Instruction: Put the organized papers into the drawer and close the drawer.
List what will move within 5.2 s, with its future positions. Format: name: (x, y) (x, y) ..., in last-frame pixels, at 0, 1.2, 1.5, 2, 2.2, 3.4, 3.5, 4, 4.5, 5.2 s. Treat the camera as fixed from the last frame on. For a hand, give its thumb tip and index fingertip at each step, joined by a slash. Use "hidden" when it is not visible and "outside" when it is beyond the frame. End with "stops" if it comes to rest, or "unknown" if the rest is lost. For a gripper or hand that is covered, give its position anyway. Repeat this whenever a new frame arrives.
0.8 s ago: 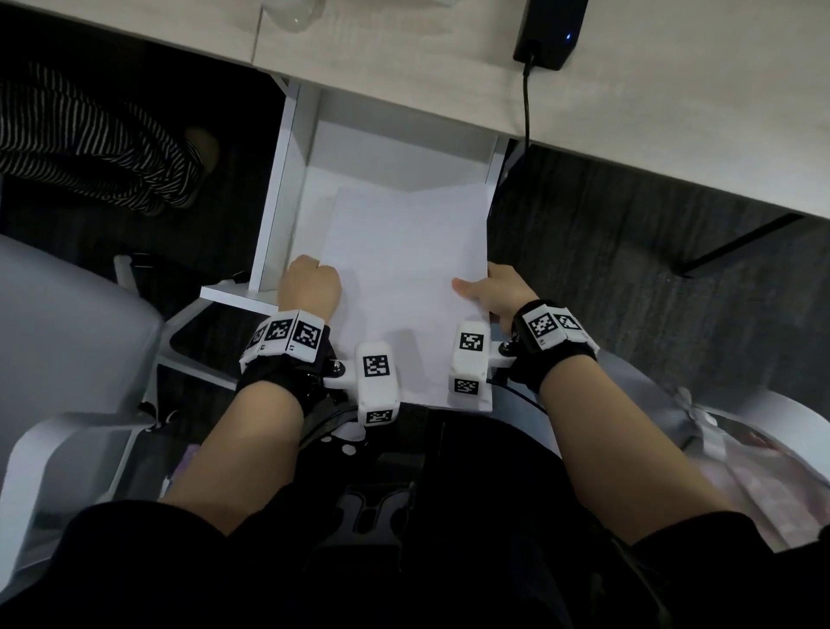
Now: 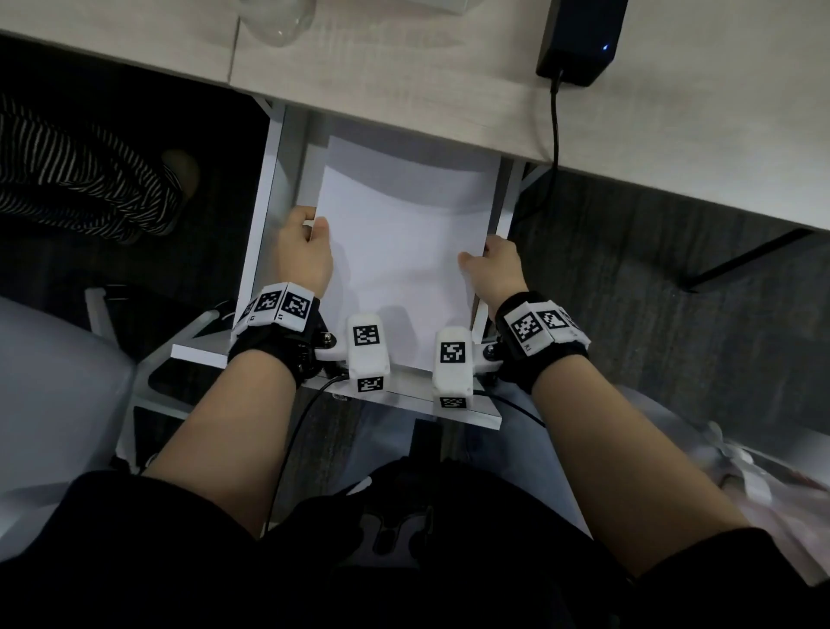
white desk drawer: (376, 259) (376, 259) (376, 259) (376, 259) (376, 259) (381, 213) (385, 202) (385, 170) (390, 162) (401, 160)
left hand: (316, 218)/(320, 216) (321, 251)/(327, 212) (339, 246)/(317, 216) (350, 250)/(345, 251) (377, 298)/(384, 349) (418, 283)/(429, 284) (421, 268)/(433, 269) (447, 208)/(446, 197) (459, 190)/(446, 173) (466, 199)/(448, 165)
right hand: (464, 260)/(462, 261) (480, 266)/(471, 269) (476, 264)/(471, 269) (467, 287)/(465, 281) (472, 317)/(469, 307) (517, 232)/(547, 185) (520, 231)/(549, 187) (527, 219)/(553, 185) (518, 220)/(548, 185) (528, 224)/(540, 195)

